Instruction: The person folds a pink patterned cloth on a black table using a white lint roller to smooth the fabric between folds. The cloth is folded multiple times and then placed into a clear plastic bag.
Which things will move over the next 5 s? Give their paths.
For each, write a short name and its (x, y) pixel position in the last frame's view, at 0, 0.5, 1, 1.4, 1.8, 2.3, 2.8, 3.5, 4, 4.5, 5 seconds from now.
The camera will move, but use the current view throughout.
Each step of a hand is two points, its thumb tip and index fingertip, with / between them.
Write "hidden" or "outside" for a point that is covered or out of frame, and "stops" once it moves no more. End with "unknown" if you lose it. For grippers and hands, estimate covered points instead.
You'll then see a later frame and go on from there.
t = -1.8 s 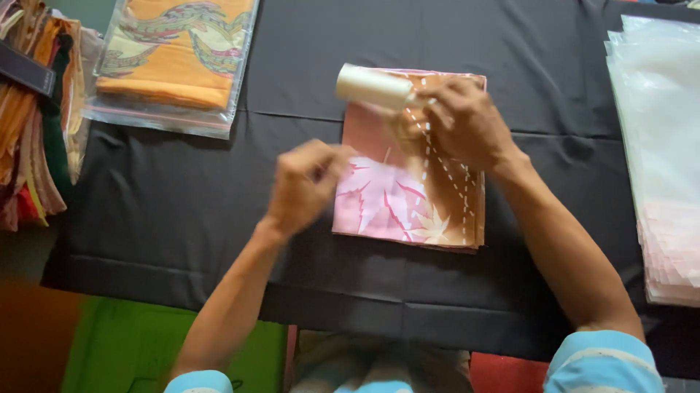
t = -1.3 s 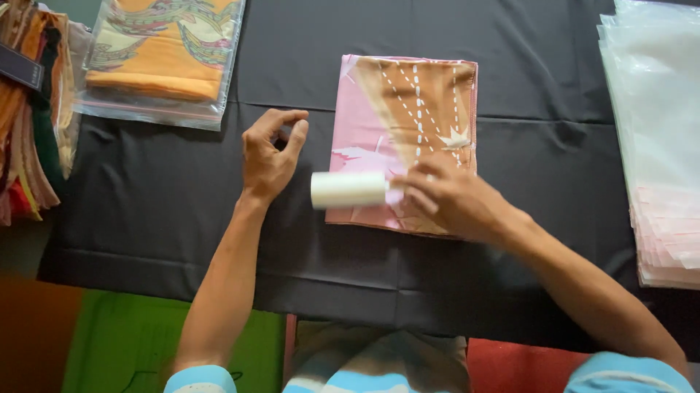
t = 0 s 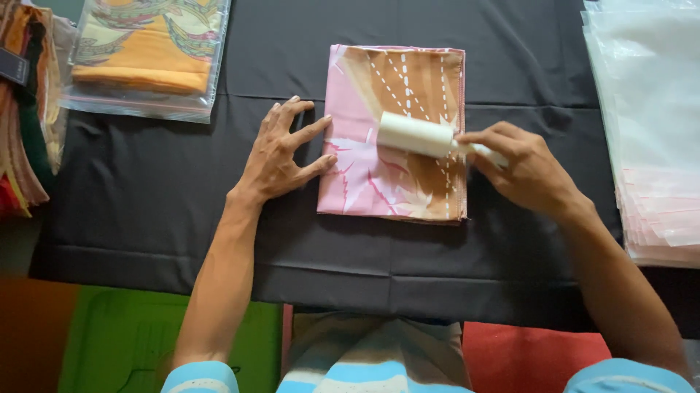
white lint roller: (431, 138) (445, 155) (465, 205) (460, 135) (460, 113) (465, 48) (417, 104) (372, 105) (397, 70) (414, 46) (424, 128)
left hand: (333, 160)/(333, 119) (334, 161)/(330, 120) (335, 162)/(331, 120) (339, 181)/(331, 117) (390, 234)/(404, 183) (398, 270)/(426, 217) stops
right hand: (471, 157)/(458, 141) (491, 173)/(475, 157) (516, 217)/(497, 202) (502, 161)/(489, 143) (499, 142)/(489, 121) (499, 76)/(493, 59) (456, 115)/(445, 100) (409, 108)/(398, 99) (434, 90)/(427, 71) (450, 67)/(442, 51) (467, 132)/(452, 122)

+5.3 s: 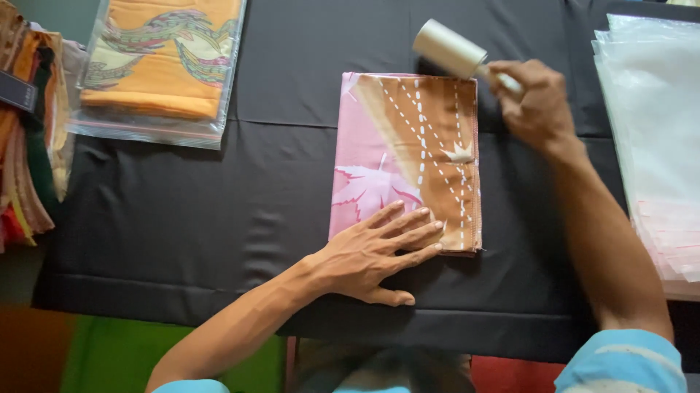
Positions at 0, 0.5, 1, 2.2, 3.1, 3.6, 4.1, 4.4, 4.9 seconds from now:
white lint roller: (463, 56) (468, 138) (473, 105) (457, 198) (424, 246) (594, 175) (586, 188) stops
pink and brown patterned cloth: (407, 162) (407, 162) (407, 162) (407, 162) (407, 162) (407, 162) (407, 162) (410, 163) (421, 165)
left hand: (413, 301)/(442, 248) (414, 300)/(443, 246) (386, 204)/(392, 181) (320, 144)/(326, 133) (329, 149)/(333, 140) (334, 165)/(333, 147) (350, 229)/(331, 185) (362, 209)/(359, 180) (341, 201)/(346, 196)
right hand: (495, 86)/(489, 66) (510, 156)/(499, 139) (508, 130)/(504, 113) (503, 212)/(486, 195) (478, 265)/(459, 244) (583, 234)/(579, 203) (507, 254)/(518, 226) (409, 267)/(428, 216) (463, 242)/(461, 229)

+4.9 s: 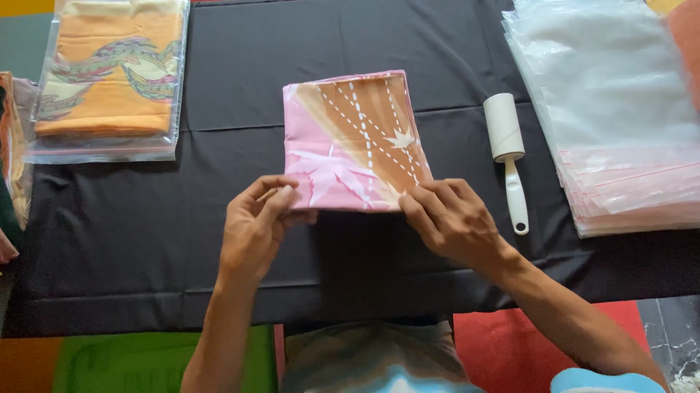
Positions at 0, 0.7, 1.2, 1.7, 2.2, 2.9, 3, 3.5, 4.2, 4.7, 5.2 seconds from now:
pink and brown patterned cloth: (354, 144) (346, 180) (346, 180) (346, 180) (346, 180) (346, 180) (346, 180) (346, 180) (346, 180) (351, 175) (357, 176)
clear plastic bag: hidden (613, 103) (619, 82) (386, 46) (359, 70) (341, 70) (348, 64) (331, 54) (336, 46) stops
left hand: (289, 188)/(293, 184) (290, 223)/(295, 204) (326, 201)/(331, 188) (341, 119)/(309, 83) (302, 112)/(271, 89) (285, 123)/(275, 94) (281, 128)/(265, 93) (287, 76)/(285, 69) (281, 85)/(277, 79) (284, 93)/(278, 84) (287, 99)/(281, 88)
right hand: (404, 209)/(401, 197) (613, 196)/(588, 159) (633, 100)/(638, 94) (350, 54)/(348, 46) (349, 143)/(349, 128) (400, 129)/(390, 129) (425, 98)/(413, 96) (396, 76)/(387, 33) (400, 99)/(424, 107) (380, 109)/(389, 111) (413, 102)/(412, 103)

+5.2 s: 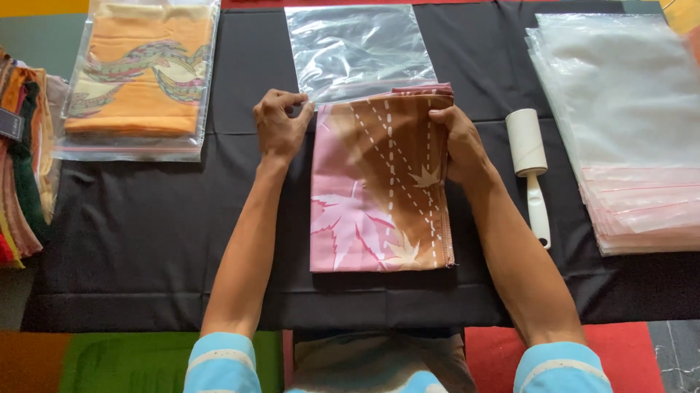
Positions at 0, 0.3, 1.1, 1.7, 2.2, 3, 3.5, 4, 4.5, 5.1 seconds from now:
clear plastic bag: (361, 57) (360, 62) (341, 66) (331, 70) (325, 78) (356, 75) (377, 77) (375, 74) (394, 79) (378, 92)
left hand: (310, 105)/(305, 94) (316, 119)/(311, 112) (348, 120)/(350, 112) (356, 123)/(355, 121) (398, 105)/(398, 104) (425, 102)/(418, 99) (425, 127)/(430, 126) (445, 191)/(441, 157) (324, 135)/(319, 117) (313, 162)/(313, 140)
right hand: (434, 112)/(433, 113) (440, 116)/(433, 119) (436, 115)/(429, 116) (442, 115)/(432, 116) (444, 114)/(435, 119) (418, 117)/(430, 113) (446, 124)/(460, 113) (458, 121)/(458, 108) (460, 151)/(461, 135) (456, 154)/(455, 144)

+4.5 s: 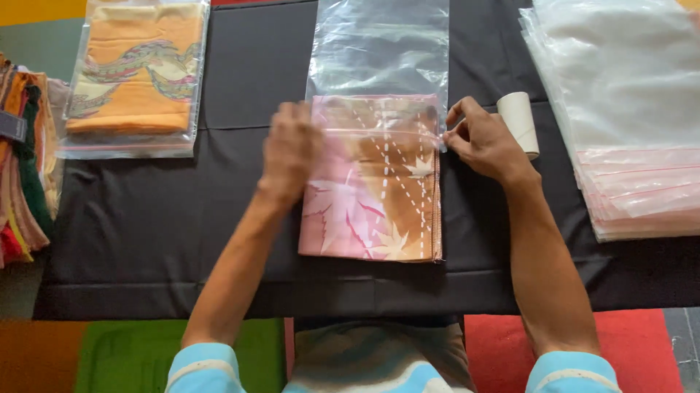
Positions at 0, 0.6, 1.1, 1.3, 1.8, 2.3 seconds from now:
clear plastic bag: (378, 68) (361, 82) (356, 98) stops
left hand: (314, 127)/(309, 110) (301, 154)/(301, 132) (359, 191)/(357, 170) (377, 178)/(371, 174) (378, 168)/(381, 161) (370, 166)/(373, 161)
right hand: (450, 139)/(450, 123) (445, 142)/(444, 132) (400, 218)/(395, 207) (372, 219)/(371, 199) (360, 168)/(365, 165) (372, 178)/(370, 169)

